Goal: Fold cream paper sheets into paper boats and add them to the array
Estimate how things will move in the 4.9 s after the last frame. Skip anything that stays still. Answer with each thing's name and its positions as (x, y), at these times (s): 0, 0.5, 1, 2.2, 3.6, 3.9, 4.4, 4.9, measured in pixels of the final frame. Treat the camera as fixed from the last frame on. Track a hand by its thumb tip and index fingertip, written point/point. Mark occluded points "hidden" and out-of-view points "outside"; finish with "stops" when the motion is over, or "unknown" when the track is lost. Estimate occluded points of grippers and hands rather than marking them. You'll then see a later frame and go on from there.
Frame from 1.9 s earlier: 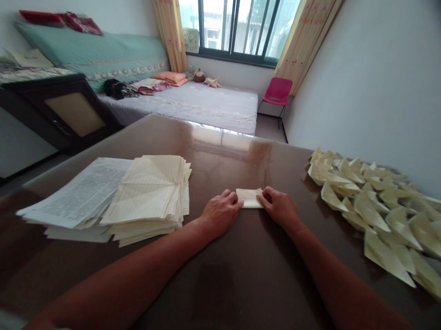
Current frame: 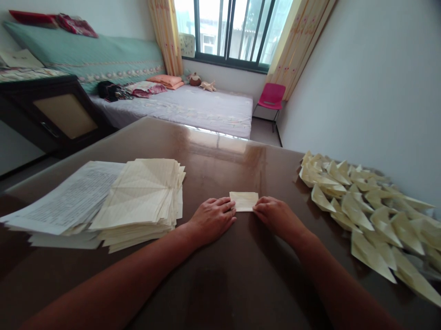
folded cream paper sheet: (244, 202) (244, 200) (240, 193) (238, 201) stops
left hand: (235, 219)/(237, 214) (229, 211)/(232, 205) (230, 205)/(234, 200) (233, 214)/(234, 213) (225, 217)/(230, 217) (227, 220)/(234, 216) (230, 219)/(234, 217) (232, 221)/(238, 216)
right hand: (255, 210)/(254, 217) (254, 208)/(252, 192) (254, 203)/(257, 179) (246, 229)/(244, 215) (245, 209)/(250, 213) (246, 209)/(250, 212) (246, 209)/(249, 210) (245, 212)/(243, 212)

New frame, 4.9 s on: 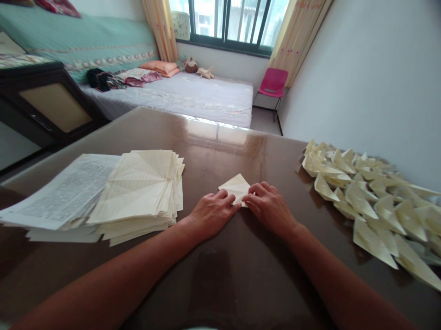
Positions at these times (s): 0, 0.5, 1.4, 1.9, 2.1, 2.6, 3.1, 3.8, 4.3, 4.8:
left hand: (234, 212)/(239, 206) (233, 212)/(241, 206) (222, 201)/(231, 194) (221, 196)/(229, 192) (215, 197)/(225, 190) (217, 198)/(222, 196) (221, 194)/(220, 197) (236, 214)/(242, 211) (235, 198)/(231, 200) (236, 195)/(233, 199)
right hand: (246, 202)/(244, 202) (261, 216)/(255, 216) (254, 194)/(248, 191) (250, 194)/(242, 189) (251, 194)/(243, 190) (251, 193)/(243, 189) (248, 197)/(242, 190) (249, 206)/(243, 199) (247, 203)/(246, 203) (243, 200)/(246, 204)

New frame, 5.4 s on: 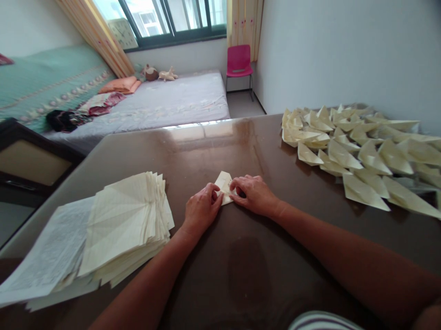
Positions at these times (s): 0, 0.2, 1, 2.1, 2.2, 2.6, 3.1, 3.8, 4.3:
folded cream paper sheet: (225, 188) (225, 188) (225, 188) (223, 189) (222, 188) (223, 189) (236, 214) (240, 207) (233, 201)
left hand: (222, 194)/(217, 194) (221, 194)/(217, 189) (221, 193)/(219, 191) (238, 220)/(238, 197) (239, 219)/(239, 197) (235, 215)/(240, 199) (226, 207)/(237, 200) (227, 208)/(230, 197) (218, 200)/(220, 197)
right hand: (231, 196)/(234, 193) (231, 196)/(232, 191) (230, 196)/(232, 195) (240, 187)/(234, 180) (239, 186)/(233, 181) (239, 184)/(233, 178) (233, 194)/(223, 185) (242, 187)/(245, 190) (236, 192)/(236, 191)

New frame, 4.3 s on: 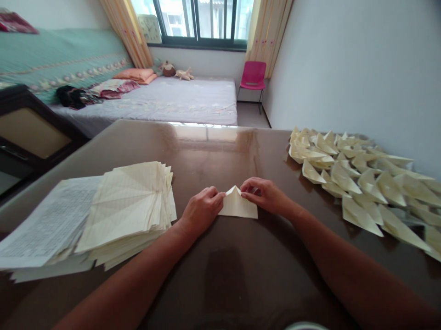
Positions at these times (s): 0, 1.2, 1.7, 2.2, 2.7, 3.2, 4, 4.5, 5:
folded cream paper sheet: (237, 204) (234, 198) (232, 197) (231, 199) (231, 198) (234, 196) (233, 190) stops
left hand: (223, 200)/(224, 197) (223, 209)/(228, 202) (226, 205)/(224, 207) (221, 196)/(220, 199) (220, 195)/(222, 192) (237, 213)/(239, 202) (235, 209)/(239, 196) (231, 207)/(233, 196) (226, 202)/(225, 197)
right hand: (243, 195)/(242, 194) (238, 214)/(231, 195) (241, 205)/(235, 202) (240, 193)/(236, 194) (241, 190)/(240, 191) (242, 190)/(240, 191) (244, 200)/(239, 197) (253, 202)/(249, 196) (247, 194)/(251, 192)

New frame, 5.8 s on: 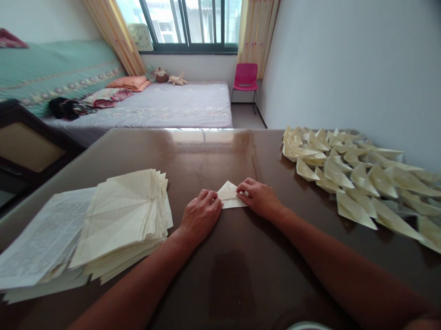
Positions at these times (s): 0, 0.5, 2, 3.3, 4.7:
folded cream paper sheet: (229, 195) (231, 196) (228, 212) (228, 195) (239, 217)
left hand: (221, 205)/(218, 208) (222, 205)/(220, 207) (227, 204)/(231, 200) (216, 193)/(216, 195) (226, 204)/(224, 209)
right hand: (239, 193)/(240, 193) (237, 196)/(241, 194) (230, 204)/(230, 205) (239, 191)/(238, 185) (229, 204)/(229, 205)

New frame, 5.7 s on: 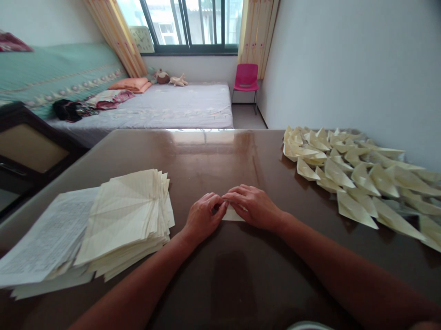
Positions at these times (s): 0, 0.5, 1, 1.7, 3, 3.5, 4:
folded cream paper sheet: (232, 213) (231, 180) (231, 190) (230, 197) (229, 194) (231, 193) (227, 192)
left hand: (226, 203)/(221, 211) (215, 195)/(207, 183) (215, 199)/(217, 199) (219, 207)/(220, 208) (217, 197)/(219, 191) (224, 204)/(232, 196) (225, 210)/(235, 199)
right hand: (233, 205)/(223, 201) (246, 179)/(246, 178) (244, 190)/(242, 188) (247, 205)/(243, 201) (242, 194)/(242, 194) (242, 195)/(242, 194) (239, 201)/(236, 200)

